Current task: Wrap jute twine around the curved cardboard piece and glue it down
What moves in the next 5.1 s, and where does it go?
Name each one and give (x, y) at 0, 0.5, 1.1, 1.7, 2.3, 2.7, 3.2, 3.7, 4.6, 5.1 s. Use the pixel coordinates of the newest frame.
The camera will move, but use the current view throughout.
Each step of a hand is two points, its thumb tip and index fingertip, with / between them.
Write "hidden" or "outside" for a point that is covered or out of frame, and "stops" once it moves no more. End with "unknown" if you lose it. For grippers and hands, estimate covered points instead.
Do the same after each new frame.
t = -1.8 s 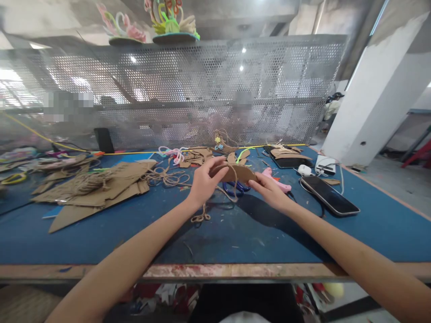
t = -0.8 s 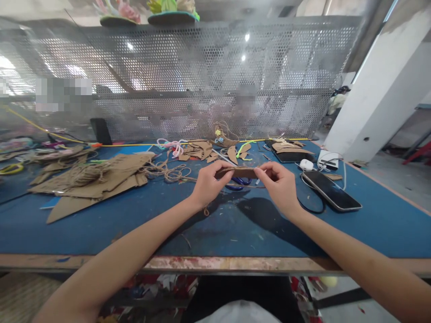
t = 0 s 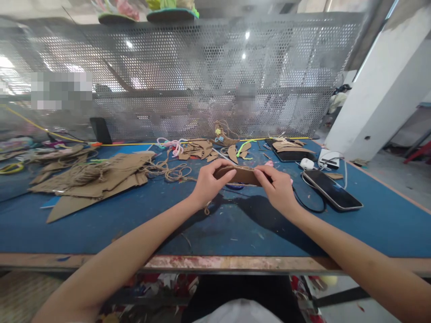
curved cardboard piece: (241, 177) (239, 179) (240, 179) (240, 178) (237, 180) (237, 181) (238, 182) (237, 182) (236, 181) (230, 173)
jute twine strand: (240, 168) (240, 171) (243, 172) (243, 173) (242, 176) (242, 180) (244, 181) (243, 182) (242, 171) (240, 165)
left hand: (233, 171)/(234, 169) (234, 171)/(232, 174) (236, 173)/(237, 175) (240, 177)/(240, 172) (241, 185)/(243, 177) (243, 184)/(245, 180) (243, 183)/(245, 182) (243, 184)/(245, 183) (238, 171)/(236, 174) (231, 164)/(227, 166)
right hand: (256, 172)/(251, 175) (252, 176)/(248, 176) (254, 178)/(250, 178) (253, 178)/(251, 177) (251, 180)/(249, 179) (249, 183)/(248, 181) (249, 183)/(247, 182) (249, 184)/(247, 184) (252, 176)/(253, 177) (251, 179)/(255, 183)

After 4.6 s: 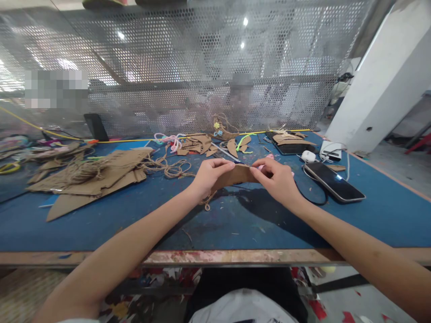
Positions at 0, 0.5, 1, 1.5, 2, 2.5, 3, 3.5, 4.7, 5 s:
curved cardboard piece: (236, 175) (229, 167) (219, 154) (211, 150) (217, 153) (219, 160) (219, 161) (216, 158) (213, 155) (222, 158)
jute twine strand: (241, 165) (239, 159) (226, 153) (220, 144) (225, 147) (226, 151) (226, 152) (227, 150) (223, 147) (232, 151)
pink hot glue gun: (270, 160) (270, 160) (270, 160) (270, 165) (264, 162) (257, 171) (257, 170) (258, 168) (264, 163) (261, 170)
left hand: (238, 165)/(236, 168) (229, 158)/(226, 160) (212, 149)/(215, 150) (202, 144)/(203, 145) (211, 148)/(210, 148) (216, 152)/(216, 153) (217, 152)/(216, 154) (213, 150)/(211, 151) (205, 147)/(204, 148) (216, 151)/(213, 153)
right hand: (252, 169)/(253, 171) (251, 173)/(255, 176) (246, 190)/(238, 188) (282, 171)/(281, 163) (261, 168)/(264, 168) (259, 175)/(260, 175) (261, 173)/(264, 176) (263, 172)/(270, 176) (267, 168)/(273, 169) (250, 174)/(250, 160)

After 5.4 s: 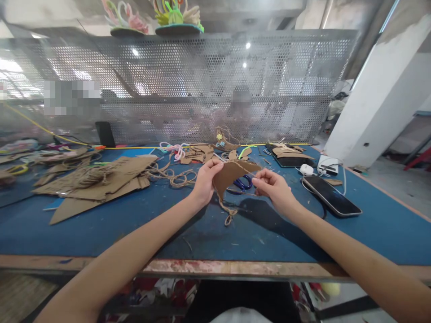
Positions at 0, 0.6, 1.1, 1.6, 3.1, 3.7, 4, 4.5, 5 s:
curved cardboard piece: (232, 171) (236, 175) (234, 176) (238, 177) (243, 179) (245, 180) (246, 181) stops
jute twine strand: (241, 167) (245, 166) (245, 171) (246, 172) (249, 171) (251, 173) (251, 174) (251, 177) (251, 179)
left hand: (226, 165)/(221, 168) (228, 168)/(226, 170) (230, 169)/(227, 167) (229, 169)/(231, 170) (241, 178)/(244, 172) (243, 179)/(245, 174) (243, 180)/(246, 175) (244, 182)/(246, 177) (244, 185)/(246, 180)
right hand: (251, 180)/(256, 181) (263, 170)/(269, 175) (260, 173)/(264, 168) (252, 180)/(252, 178) (263, 180)/(264, 180) (265, 179)/(266, 180) (264, 179)/(266, 181) (261, 183)/(265, 186) (261, 185)/(265, 188)

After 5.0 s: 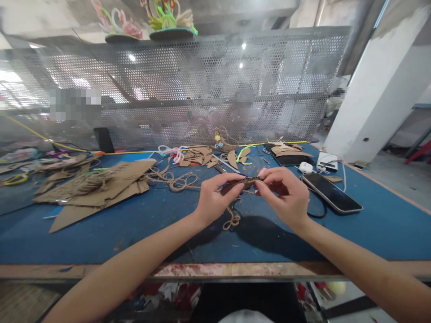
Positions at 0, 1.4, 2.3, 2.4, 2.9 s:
jute twine strand: (249, 179) (249, 182) (249, 188) stops
left hand: (241, 186)/(244, 180) (241, 186)/(242, 180) (245, 189)/(246, 187) (244, 189)/(246, 187) (247, 197)/(253, 191)
right hand: (259, 185)/(263, 188) (261, 186)/(271, 187) (258, 193)/(261, 191) (257, 192)/(256, 189) (255, 195)/(254, 196)

